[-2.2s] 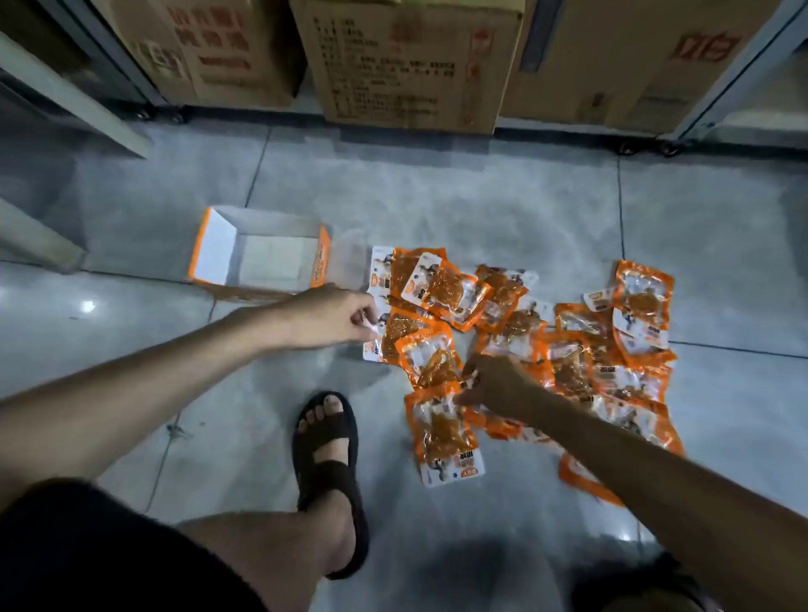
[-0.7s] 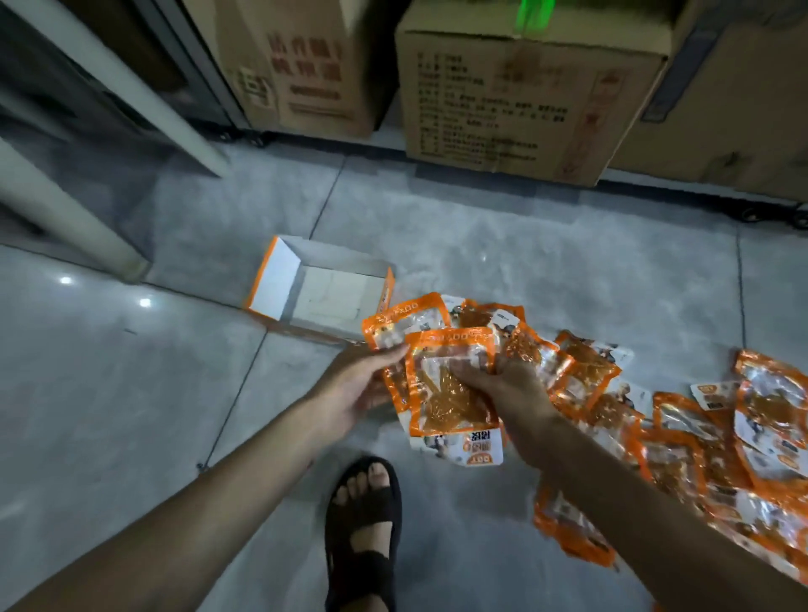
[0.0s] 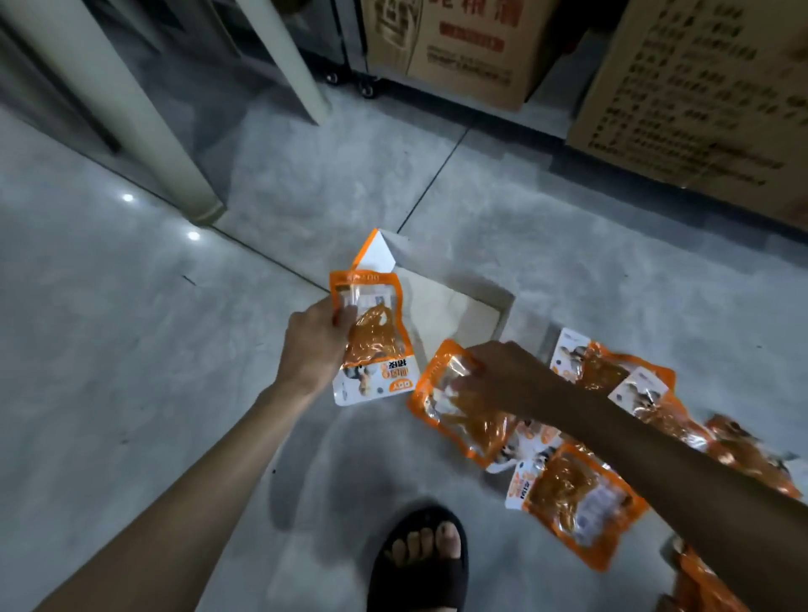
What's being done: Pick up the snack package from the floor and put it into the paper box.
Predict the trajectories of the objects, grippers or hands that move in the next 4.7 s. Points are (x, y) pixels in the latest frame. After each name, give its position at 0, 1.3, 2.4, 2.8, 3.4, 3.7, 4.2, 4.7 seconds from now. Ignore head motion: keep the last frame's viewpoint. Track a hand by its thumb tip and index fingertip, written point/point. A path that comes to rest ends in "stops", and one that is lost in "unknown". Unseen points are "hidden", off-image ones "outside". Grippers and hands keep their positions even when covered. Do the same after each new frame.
orange snack packet: (372, 336) (324, 329) (400, 354) stops
orange snack packet: (470, 406) (419, 361) hidden hidden hidden hidden hidden hidden
orange snack packet: (576, 498) (576, 498) (576, 498) (574, 506) (549, 437) (493, 365) (384, 309) (296, 304)
orange snack packet: (663, 411) (663, 411) (663, 411) (651, 428) (656, 407) (601, 388) (582, 347) (424, 325)
orange snack packet: (606, 366) (606, 366) (606, 366) (606, 366) (606, 366) (607, 373) (609, 389) (454, 369)
left hand: (348, 298)/(351, 319) (304, 310)/(314, 311) (487, 361)/(489, 331) (555, 511)/(595, 454) (570, 451)/(561, 415) (515, 370)/(506, 349) (404, 314)/(407, 303) (307, 297)/(318, 304)
right hand: (451, 381)/(476, 387) (381, 298)/(380, 290) (605, 391)/(606, 371) (640, 465)/(689, 412) (651, 427)/(662, 412) (595, 388)/(611, 365) (585, 353)/(612, 336) (430, 339)/(433, 309)

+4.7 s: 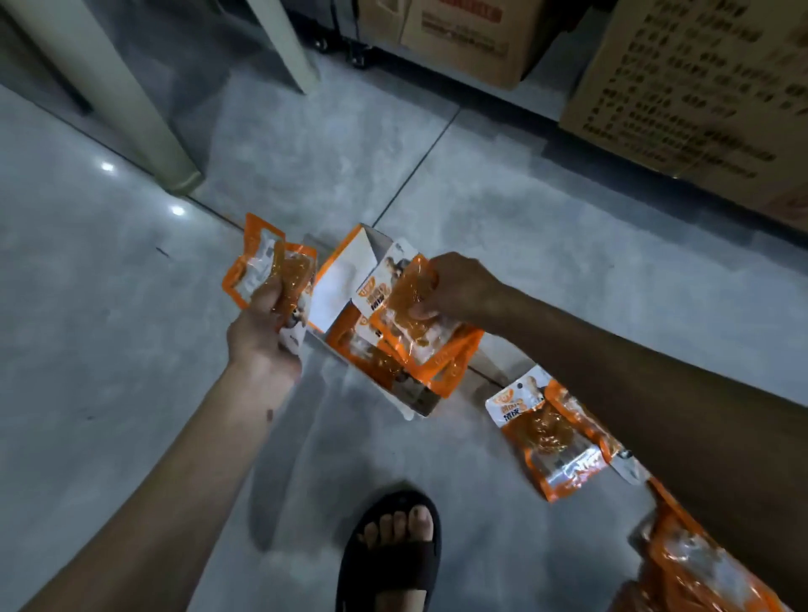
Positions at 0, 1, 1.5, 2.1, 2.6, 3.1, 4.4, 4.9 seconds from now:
orange and white paper box: (376, 322) (376, 322) (383, 340) (396, 338) (397, 337) (391, 332) stops
orange snack packet: (274, 280) (317, 290) (393, 344) (368, 347) (376, 352) (365, 343) stops
orange snack packet: (407, 307) (380, 349) hidden hidden hidden hidden hidden hidden
orange snack packet: (436, 353) (401, 385) hidden hidden hidden hidden hidden hidden
orange snack packet: (545, 433) (545, 433) (545, 433) (545, 433) (545, 433) (545, 433) (530, 450) (559, 433)
orange snack packet: (593, 432) (593, 432) (593, 432) (593, 432) (593, 432) (613, 410) (691, 467) (715, 449)
left hand: (285, 272)/(296, 280) (313, 291)/(313, 283) (345, 325)/(295, 307) (359, 353)/(293, 297) (372, 342)/(297, 298) (499, 349)/(494, 307) (557, 466)/(543, 416) (585, 432)/(579, 422)
right hand: (412, 321)/(417, 291) (378, 281)/(385, 272) (394, 324)/(384, 271) (360, 344)/(378, 294) (376, 379)/(383, 304) (616, 417)/(636, 378) (701, 451)/(729, 447) (727, 445)/(740, 470)

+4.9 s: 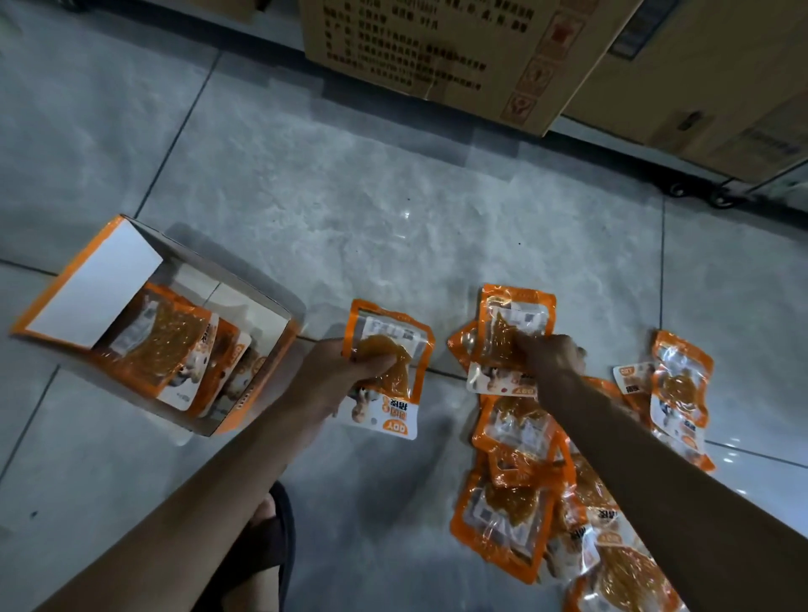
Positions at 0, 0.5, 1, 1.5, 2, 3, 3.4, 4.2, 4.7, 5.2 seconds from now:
orange and white paper box: (158, 328) (158, 328) (158, 328) (158, 328) (158, 328) (158, 328) (158, 328) (146, 323) (155, 325) (187, 332)
orange snack packet: (384, 368) (381, 363) (351, 324) (231, 320) outside (76, 374) (64, 375) (150, 355) (148, 360) (170, 362)
orange snack packet: (513, 338) (491, 315) (400, 273) (258, 284) (72, 334) (92, 344) (95, 353) hidden hidden hidden
left hand: (388, 362)/(388, 353) (385, 346)/(389, 347) (350, 308)/(365, 312) (193, 300)/(214, 288) outside/(1, 320) (42, 353)/(79, 347) (39, 357)/(58, 350) (105, 347)/(76, 319) (111, 367)/(71, 320) (156, 372)/(126, 337)
right hand: (518, 332)/(535, 349) (498, 303)/(509, 300) (412, 286)/(418, 286) (294, 291)/(295, 246) (147, 316)/(106, 277) (140, 369)/(135, 294) (155, 336)/(139, 287) (175, 374)/(135, 299) (175, 388)/(136, 303) (192, 403)/(152, 317)

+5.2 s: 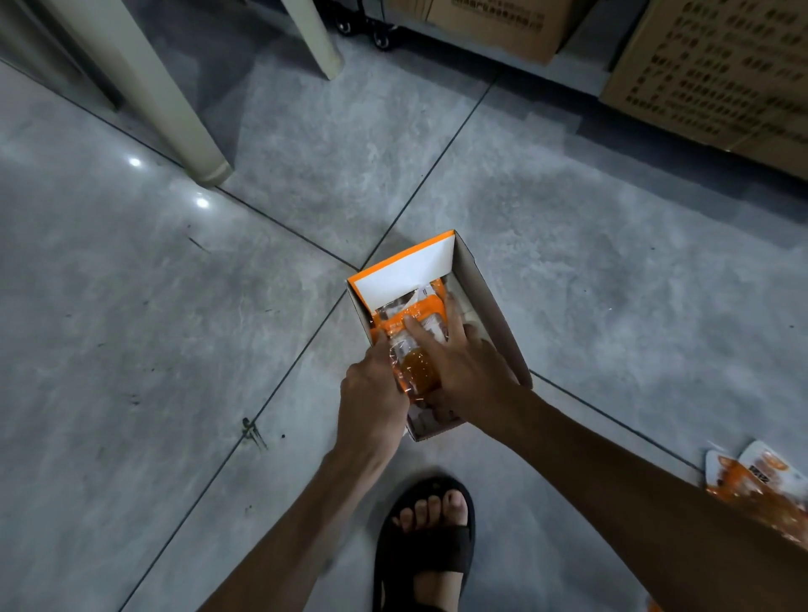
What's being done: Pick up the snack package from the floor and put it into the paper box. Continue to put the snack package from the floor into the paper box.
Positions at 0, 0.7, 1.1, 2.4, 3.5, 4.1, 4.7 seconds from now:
orange snack packet: (417, 353) (438, 363) stops
orange snack packet: hidden hidden outside (760, 497) (652, 470) (671, 462) (508, 247)
orange snack packet: hidden hidden hidden (795, 589) (733, 514) (765, 521) (618, 371)
left hand: (416, 361)/(394, 323) (453, 358)/(432, 291) outside (761, 514)/(712, 467) (662, 488)/(647, 460) (682, 474)/(676, 458) (496, 269)/(499, 258)
right hand: (416, 392)/(409, 310) (543, 372)/(542, 319) outside outside (724, 505)/(791, 505) (761, 503)/(779, 486) (630, 360)/(624, 326)

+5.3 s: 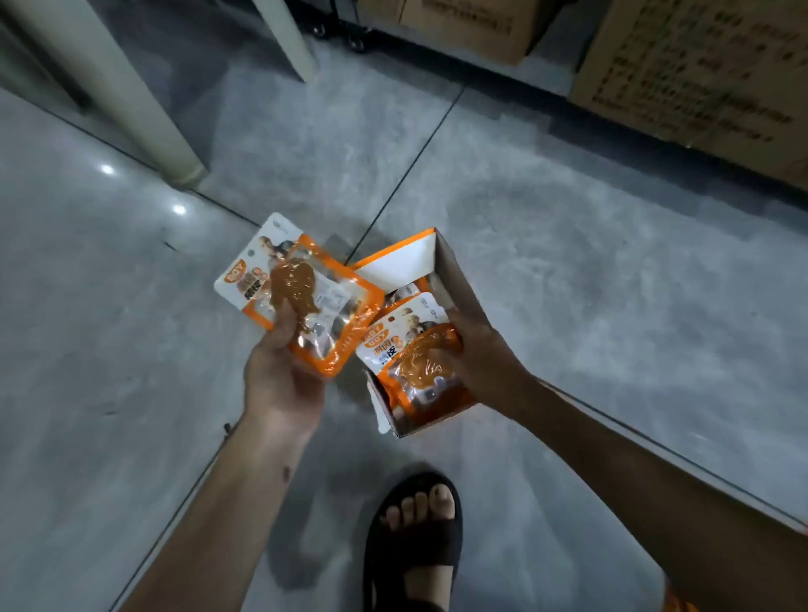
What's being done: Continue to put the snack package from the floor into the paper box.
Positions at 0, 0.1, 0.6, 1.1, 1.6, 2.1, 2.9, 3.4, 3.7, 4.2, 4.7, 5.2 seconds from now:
orange snack packet: (300, 294) (313, 289) (339, 275) (484, 316) (440, 312) hidden hidden hidden hidden hidden hidden hidden
orange snack packet: outside outside outside outside outside outside outside outside outside outside outside (696, 574)
orange snack packet: hidden hidden hidden hidden hidden hidden hidden hidden hidden (768, 610) outside (714, 555)
left hand: (298, 302)/(311, 289) (309, 300)/(318, 289) (343, 294)/(356, 282) (412, 322)/(367, 272) (415, 319)/(360, 277) (419, 313)/(358, 275) outside outside/(759, 602) outside (715, 584)/(703, 567) (749, 572)/(718, 555) (689, 507)/(677, 503)
right hand: (428, 351)/(429, 312) (429, 354)/(436, 315) (450, 303)/(454, 264) (476, 305)/(492, 258) (417, 351)/(430, 283) (446, 364)/(463, 290) outside outside outside outside outside (740, 611)/outside

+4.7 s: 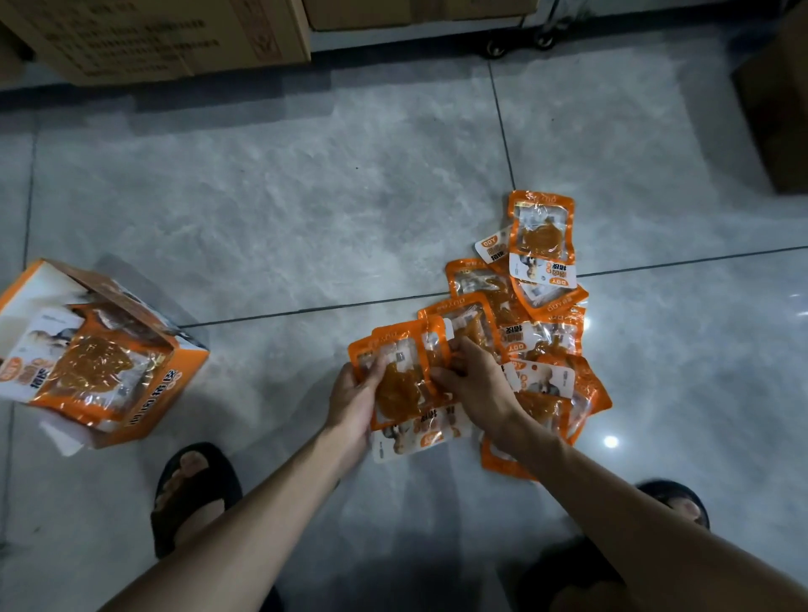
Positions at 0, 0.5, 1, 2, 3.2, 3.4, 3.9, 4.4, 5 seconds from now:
orange and white paper box: (98, 356) (98, 356) (98, 356) (98, 356) (82, 351) (84, 355) (85, 353) (75, 354) (38, 348)
orange snack packet: (394, 394) (324, 382) (110, 343) outside (32, 301) (16, 314) (32, 322) (63, 314) (47, 311)
orange snack packet: (432, 376) (354, 359) (149, 314) outside (18, 288) (8, 302) (29, 316) (63, 307) (50, 304)
orange snack packet: hidden (415, 373) (332, 331) (97, 379) (80, 365) (82, 366) (80, 370) (78, 367) (46, 368)
left hand: (386, 352)/(385, 353) (312, 342)/(320, 343) (85, 307)/(109, 294) outside (66, 353)/outside (81, 357)/(10, 355) (84, 359)/(7, 357) (83, 358)/(8, 357) (42, 346)/outside
right hand: (435, 366)/(434, 355) (420, 375)/(459, 330) (306, 332)/(330, 335) (82, 335)/(83, 297) (29, 304)/(18, 261) (14, 320)/(25, 290) (44, 331)/(55, 304) (67, 330)/(109, 300) (86, 287)/(88, 249)

